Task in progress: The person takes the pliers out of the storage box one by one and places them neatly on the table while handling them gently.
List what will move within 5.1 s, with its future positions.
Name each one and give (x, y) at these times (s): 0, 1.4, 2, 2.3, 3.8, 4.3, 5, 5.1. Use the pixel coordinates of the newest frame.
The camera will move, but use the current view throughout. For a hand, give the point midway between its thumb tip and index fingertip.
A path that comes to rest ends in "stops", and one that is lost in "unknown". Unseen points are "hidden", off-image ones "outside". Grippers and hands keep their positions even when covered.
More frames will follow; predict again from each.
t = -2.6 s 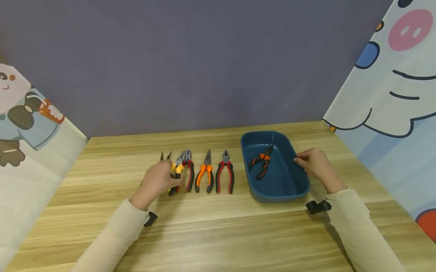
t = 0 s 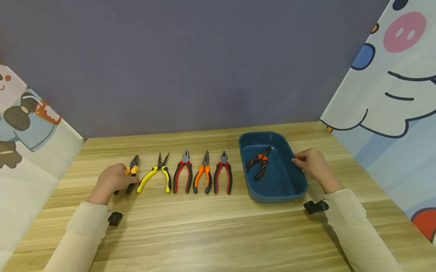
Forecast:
left hand: (132, 181) (136, 178) (136, 178) (136, 177) (180, 154) (211, 152) (252, 155) (256, 156)

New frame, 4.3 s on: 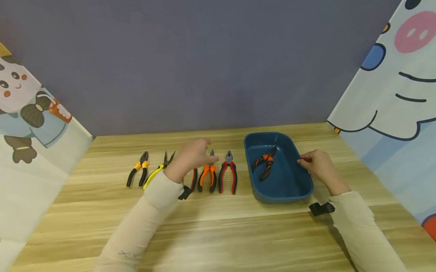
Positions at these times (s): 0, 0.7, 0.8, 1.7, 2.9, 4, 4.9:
black and orange striped needle-nose pliers: (267, 160) (267, 160) (267, 160) (268, 159) (269, 159) (272, 161) (260, 150)
left hand: (216, 152) (256, 156) (261, 157) (276, 176) (273, 169) (278, 173) (262, 167)

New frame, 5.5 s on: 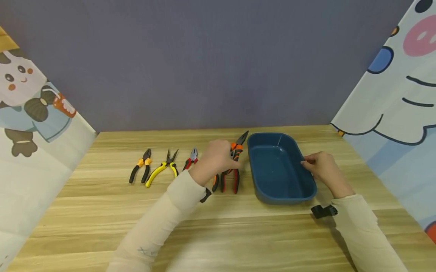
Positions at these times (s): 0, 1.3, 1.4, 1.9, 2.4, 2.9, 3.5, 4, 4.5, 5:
black and orange striped needle-nose pliers: (235, 149) (182, 153) (179, 154) (159, 156) (143, 157) (128, 159) (121, 161) (121, 165) stops
left hand: (237, 166) (179, 166) (176, 167) (157, 165) (141, 170) (125, 173) (118, 175) (119, 177) stops

